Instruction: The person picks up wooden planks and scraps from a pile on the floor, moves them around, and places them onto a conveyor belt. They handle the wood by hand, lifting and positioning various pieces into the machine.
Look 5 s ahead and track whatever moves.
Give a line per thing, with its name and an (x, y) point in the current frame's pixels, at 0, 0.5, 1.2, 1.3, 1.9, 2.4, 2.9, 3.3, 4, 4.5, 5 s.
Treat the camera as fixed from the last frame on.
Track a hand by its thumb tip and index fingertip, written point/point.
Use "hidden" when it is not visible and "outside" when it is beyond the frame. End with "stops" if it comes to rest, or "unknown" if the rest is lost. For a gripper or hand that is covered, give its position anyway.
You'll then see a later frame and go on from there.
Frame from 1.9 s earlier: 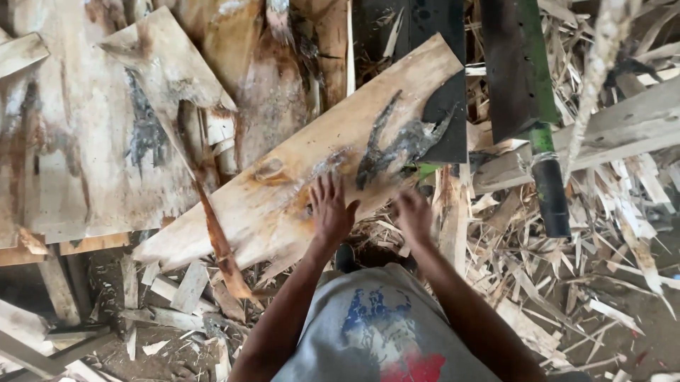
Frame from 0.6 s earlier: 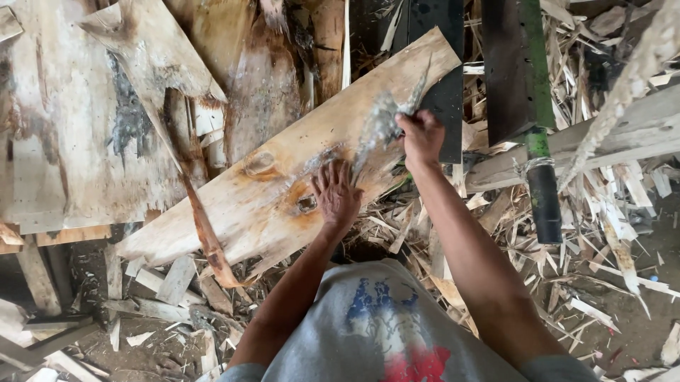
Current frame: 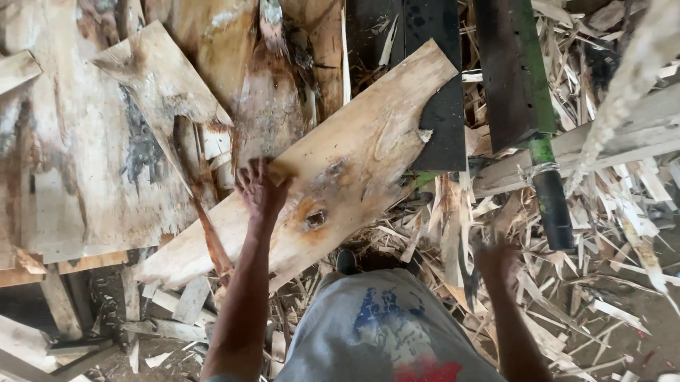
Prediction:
pale veneer sheet with knot hole: (324, 175) (316, 184) (335, 105) (336, 129) (364, 127) (396, 91) (405, 98) (432, 68) (443, 51) (424, 49) (416, 52)
green cutter blade lever with black handle: (521, 80) (521, 80) (521, 80) (521, 80) (521, 80) (521, 80) (521, 80) (552, 22) (551, 18) (482, 39) (527, 32)
left hand: (296, 179)/(266, 156) (265, 198)/(261, 191) (305, 126)/(304, 127) (306, 146)/(305, 146) (334, 193)/(313, 174) (363, 212)/(354, 193) (373, 203)/(365, 185) (412, 174)/(403, 156) (415, 149)/(411, 132) (396, 140)/(400, 135) (389, 134)/(390, 124)
right hand: (469, 234)/(479, 233) (370, 231)/(372, 228) (388, 201)/(383, 194) (385, 213)/(381, 207) (410, 214)/(407, 213) (428, 204)/(427, 202) (543, 213)/(505, 207) (532, 221)/(537, 210) (538, 214)/(547, 186) (469, 218)/(482, 200) (516, 208)/(523, 190)

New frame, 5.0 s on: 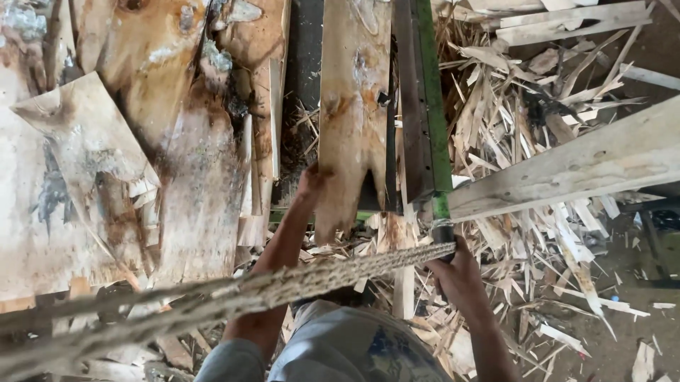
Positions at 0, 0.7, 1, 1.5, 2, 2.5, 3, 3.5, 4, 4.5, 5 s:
pale veneer sheet with knot hole: (354, 95) (346, 94) (271, 76) (212, 143) (219, 154) (215, 147) (228, 159) (221, 159) (285, 128) (336, 151) (344, 133)
green cutter blade lever with black handle: (425, 101) (426, 96) (425, 103) (432, 105) (431, 105) (415, 109) (440, 103) (429, 118) (424, 108) (422, 120) (416, 121)
left hand: (329, 171)/(331, 161) (329, 158)/(331, 155) (324, 138)/(325, 143) (281, 170)/(289, 170) (301, 174)/(292, 176) (284, 177)/(285, 179) (270, 179)/(266, 175) (268, 174)/(265, 174) (271, 204)/(272, 196) (312, 236)/(294, 218) (322, 243)/(321, 227)
right hand: (425, 259)/(436, 241) (421, 264)/(433, 240) (423, 259)/(436, 236) (435, 262)/(446, 235) (448, 252)/(457, 230) (423, 253)/(439, 233) (451, 246)/(459, 231) (432, 266)/(439, 249) (430, 264)/(437, 252) (427, 262)/(439, 244) (423, 269)/(435, 245)

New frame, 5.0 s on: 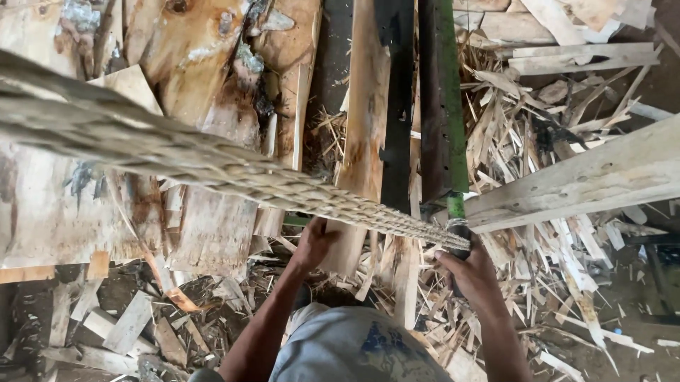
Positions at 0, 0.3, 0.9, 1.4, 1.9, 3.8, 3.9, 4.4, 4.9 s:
pale veneer sheet with knot hole: (363, 127) (356, 129) (382, 101) (377, 89) (379, 95) outside outside hidden hidden
small veneer piece with long tail: (127, 93) (127, 93) (127, 93) (127, 93) (127, 93) (127, 93) (127, 93) (127, 93) (38, 160)
green cutter blade lever with black handle: (444, 101) (444, 98) (441, 101) (425, 99) (421, 108) (442, 68) stops
left hand: (336, 232)/(336, 217) (322, 218)/(332, 210) (358, 192)/(358, 170) (358, 175)/(354, 144) (356, 176)/(353, 146) outside outside (186, 262)/(161, 248) (136, 227)/(102, 221)
right hand: (437, 253)/(449, 232) (440, 251)/(450, 236) (440, 256)/(456, 230) (427, 246)/(441, 225) (424, 260)/(431, 244) (350, 239)/(342, 238) (339, 239)/(331, 239) (342, 276)/(338, 276) (341, 277)/(338, 278)

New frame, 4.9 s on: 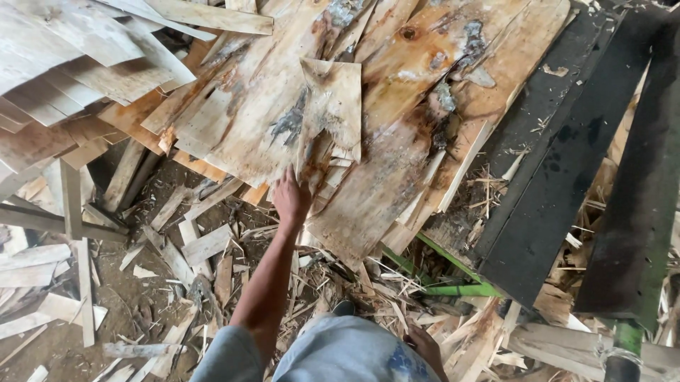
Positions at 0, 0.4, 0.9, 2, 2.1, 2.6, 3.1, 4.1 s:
small veneer piece with long tail: (331, 106) (343, 119) (360, 170) (465, 274) (469, 264) (489, 233) (509, 213) (492, 195)
green cutter blade lever with black handle: (643, 191) (643, 191) (643, 191) (643, 191) (643, 191) (643, 191) (629, 223) (639, 204)
left hand: (304, 180)/(287, 162) (324, 173)/(327, 171) (392, 180)/(388, 182) (404, 251)/(413, 257) (410, 251)/(414, 249) (462, 220)/(460, 219) (486, 198)/(480, 195) (476, 194)/(471, 194)
right hand: (412, 327)/(407, 325) (408, 307)/(405, 299) (356, 236)/(374, 201) outside (563, 376)/(559, 371) (675, 365)/(632, 336) (575, 344)/(601, 330) (572, 333)/(587, 325)

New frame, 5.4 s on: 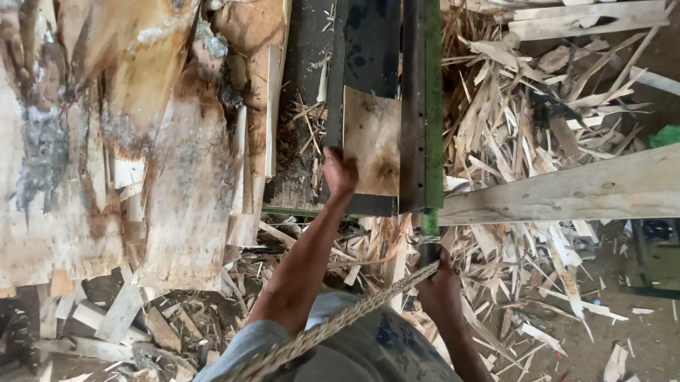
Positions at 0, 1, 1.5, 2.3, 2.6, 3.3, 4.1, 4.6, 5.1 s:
small veneer piece with long tail: (372, 143) (358, 149) (330, 229) hidden hidden hidden hidden hidden hidden
green cutter blade lever with black handle: (423, 106) (444, 117) (380, 112) stops
orange-brown veneer sheet with two knots: (168, 90) (168, 90) (168, 90) (168, 90) (168, 90) (168, 90) (199, 123) (200, 115) (209, 123)
left hand: (350, 157)/(339, 150) (340, 165)/(330, 159) (302, 250)/(301, 238) (48, 321)/(32, 308) (112, 313)/(121, 300) (126, 318)/(131, 302) unknown
right hand: (420, 269)/(428, 250) (435, 273)/(449, 258) (469, 246)/(453, 238) (257, 319)/(263, 303) (232, 310)/(243, 286) (207, 316)/(204, 286) (210, 313)/(196, 293) (210, 316)/(197, 291) (221, 306)/(214, 286)

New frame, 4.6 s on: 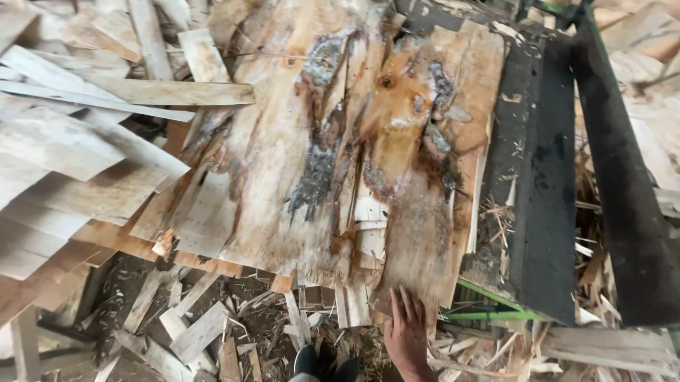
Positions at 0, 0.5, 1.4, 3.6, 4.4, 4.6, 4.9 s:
orange-brown veneer sheet with two knots: (409, 161) (413, 168) (418, 173) (428, 208) (392, 217) (390, 220) (390, 210)
dark gray bark strip: (437, 139) (437, 139) (437, 139) (437, 139) (429, 194) (408, 229) (391, 231)
right hand: (392, 314)/(395, 286) (410, 306)/(414, 285) (430, 313)/(423, 284) outside/(502, 371) (438, 205)/(442, 200) (431, 237)/(422, 236) (458, 231)/(458, 230)

